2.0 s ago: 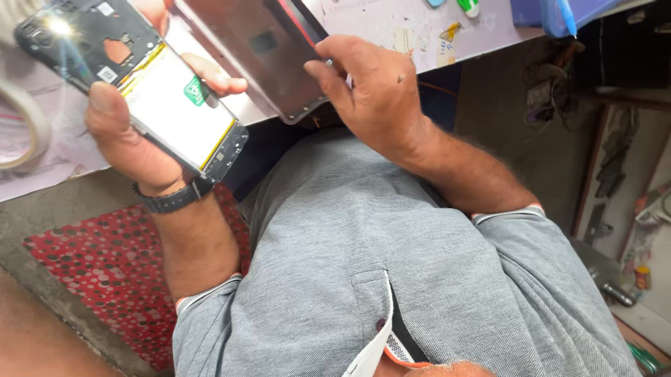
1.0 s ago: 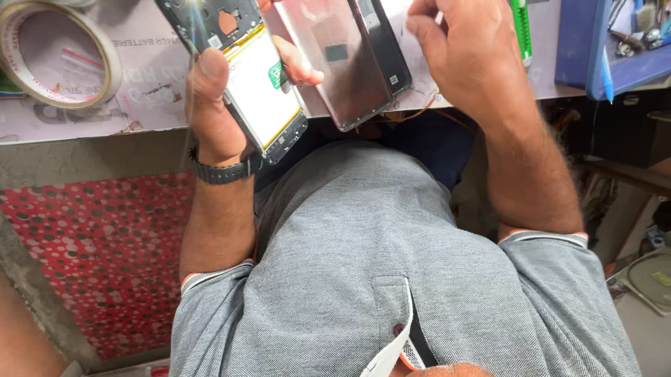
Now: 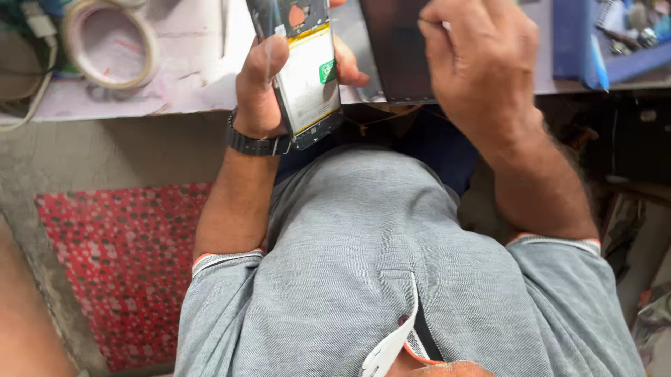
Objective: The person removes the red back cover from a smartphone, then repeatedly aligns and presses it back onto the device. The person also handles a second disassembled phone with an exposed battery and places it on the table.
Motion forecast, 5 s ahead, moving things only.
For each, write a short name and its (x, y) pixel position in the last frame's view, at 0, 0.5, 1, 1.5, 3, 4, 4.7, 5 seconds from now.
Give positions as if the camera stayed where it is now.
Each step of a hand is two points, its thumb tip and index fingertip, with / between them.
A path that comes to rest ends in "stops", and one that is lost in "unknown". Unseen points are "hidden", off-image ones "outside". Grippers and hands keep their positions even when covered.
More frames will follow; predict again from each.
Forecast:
opened smartphone with exposed battery: (302, 61) (353, 73) (357, 65) (383, 67) (371, 86) (384, 102) (390, 110) (383, 111)
red phone back cover: (401, 42) (428, 49) (432, 62) (451, 53) (436, 59) (435, 67) (431, 75) (427, 83)
left hand: (274, 47)/(336, 9) (346, 71)/(392, 19) (312, 43)/(402, 18) (380, 52)/(421, 13) (379, 75)/(405, 26) (397, 126)/(405, 53) (403, 126)/(407, 57) (393, 117)/(400, 63)
right hand: (433, 25)/(433, 28) (445, 42)/(456, 40) (425, 135)/(433, 129) (452, 58)/(465, 59) (449, 53)/(459, 53) (469, 18)/(479, 35) (460, 30)/(467, 37) (456, 42)/(468, 55)

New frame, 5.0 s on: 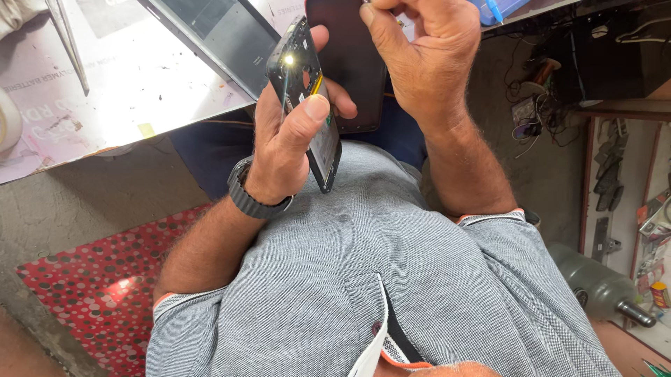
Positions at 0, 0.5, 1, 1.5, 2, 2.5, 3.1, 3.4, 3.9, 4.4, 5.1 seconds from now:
opened smartphone with exposed battery: (308, 101) (311, 101) (316, 107) (314, 105) (314, 103) (316, 103) (312, 98) (311, 97) (316, 96) (296, 80) (252, 59)
red phone back cover: (346, 58) (351, 66) (353, 72) (351, 71) (351, 70) (352, 71) (347, 68) (345, 68) (349, 68) (343, 44) (361, 32)
left hand: (316, 105)/(315, 43) (326, 111)/(313, 50) (342, 120)/(314, 56) (337, 113)/(313, 53) (332, 111)/(314, 53) (340, 114)/(315, 53) (328, 100)/(311, 48) (326, 97)/(311, 50) (333, 100)/(313, 47) (275, 40)/(306, 8) (211, 15)/outside
right hand: (365, 4)/(382, 16) (379, 24)/(389, 8) (371, 34)/(364, 33) (362, 29)/(358, 23) (367, 37)/(360, 42) (367, 37)/(354, 23) (364, 34)/(358, 43) (359, 36)/(353, 39) (364, 29)/(364, 48) (371, 60)/(337, 12) (410, 41)/(337, 44)

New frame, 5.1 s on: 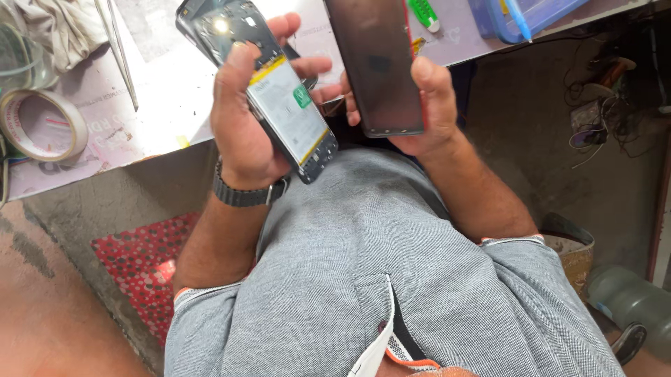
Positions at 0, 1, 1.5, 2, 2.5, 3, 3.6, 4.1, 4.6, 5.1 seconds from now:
opened smartphone with exposed battery: (273, 89) (296, 68) (282, 75) (266, 71) (270, 80) (262, 81) (263, 81) (250, 104) (249, 122) (255, 106)
red phone back cover: (377, 54) (342, 55) (385, 56) (361, 50) (319, 41) (310, 43) (308, 44) (347, 59) (329, 74) (322, 75)
left hand: (234, 56)/(287, 26) (250, 15)/(300, 24) (242, 9)/(287, 24) (201, 29)/(282, 19) (210, 50)/(276, 18) (199, 64)/(277, 24) (202, 66)/(277, 23) (194, 97)/(283, 45) (204, 124)/(263, 62) (213, 110)/(274, 45)
right hand: (424, 64)/(356, 65) (364, 69)/(325, 32) (414, 43)/(363, 30) (360, 92)/(356, 13) (320, 95)/(347, 13) (313, 97)/(337, 13) (313, 97)/(334, 14) (366, 76)/(333, 38) (355, 95)/(330, 71) (345, 112)/(318, 70)

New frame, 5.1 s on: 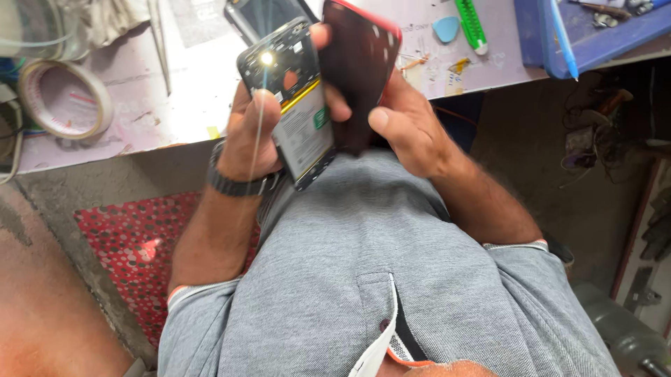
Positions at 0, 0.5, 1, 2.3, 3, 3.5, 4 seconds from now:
opened smartphone with exposed battery: (294, 103) (293, 91) (302, 71) (311, 83) (297, 78) (283, 68) (288, 54)
red phone back cover: (356, 73) (351, 58) (361, 60) (346, 57) (328, 57) (321, 52) (363, 57)
left hand: (256, 106)/(317, 39) (206, 71)/(337, 25) (267, 87)/(334, 17) (296, 101)/outside (272, 98)/outside (254, 97)/outside (240, 76)/outside
right hand: (376, 116)/(353, 67) (351, 138)/(364, 41) (350, 108)/(393, 26) (331, 104)/(373, 37) (319, 106)/(358, 38) (316, 107)/(348, 32) (360, 114)/(370, 13)

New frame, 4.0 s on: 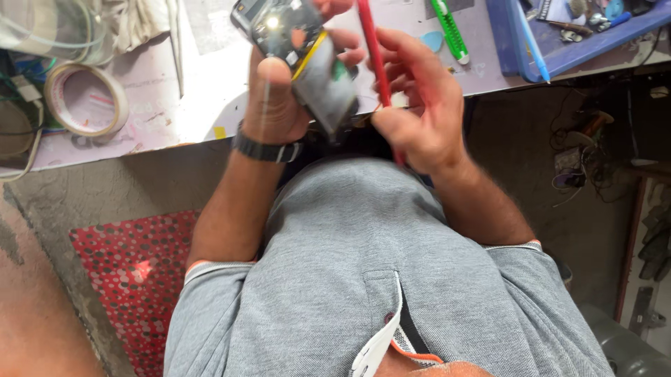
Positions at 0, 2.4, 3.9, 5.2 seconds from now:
opened smartphone with exposed battery: (310, 63) (285, 100) (290, 117) (299, 123)
red phone back cover: (380, 68) (339, 79) (349, 91) (359, 100)
left hand: (268, 78)/(324, 12) (317, 92)/(310, 63) (319, 100)/(321, 75) (328, 109)/(331, 84)
right hand: (376, 118)/(385, 30) (355, 29)/(360, 35) (392, 55)/(398, 51) (392, 57)/(394, 52)

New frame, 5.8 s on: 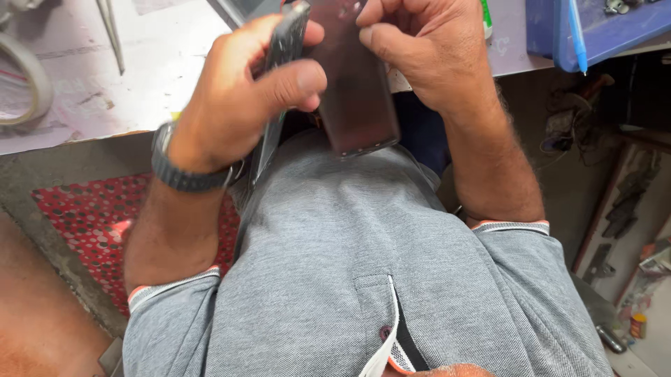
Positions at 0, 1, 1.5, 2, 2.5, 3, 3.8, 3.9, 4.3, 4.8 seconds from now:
opened smartphone with exposed battery: (278, 89) (277, 71) (276, 63) stops
red phone back cover: (349, 75) (389, 52) (360, 105) (334, 124) (352, 133) (351, 139) (357, 130) (357, 130) (359, 130) (359, 139)
right hand: (372, 21)/(377, 23) outside/(434, 7) (391, 77)/(393, 68) (361, 94)/(369, 89) (374, 76)/(376, 77) (381, 86)/(382, 80) (383, 82)/(386, 78) (387, 83)/(388, 77) (392, 87)/(392, 80) (396, 88)/(403, 74)

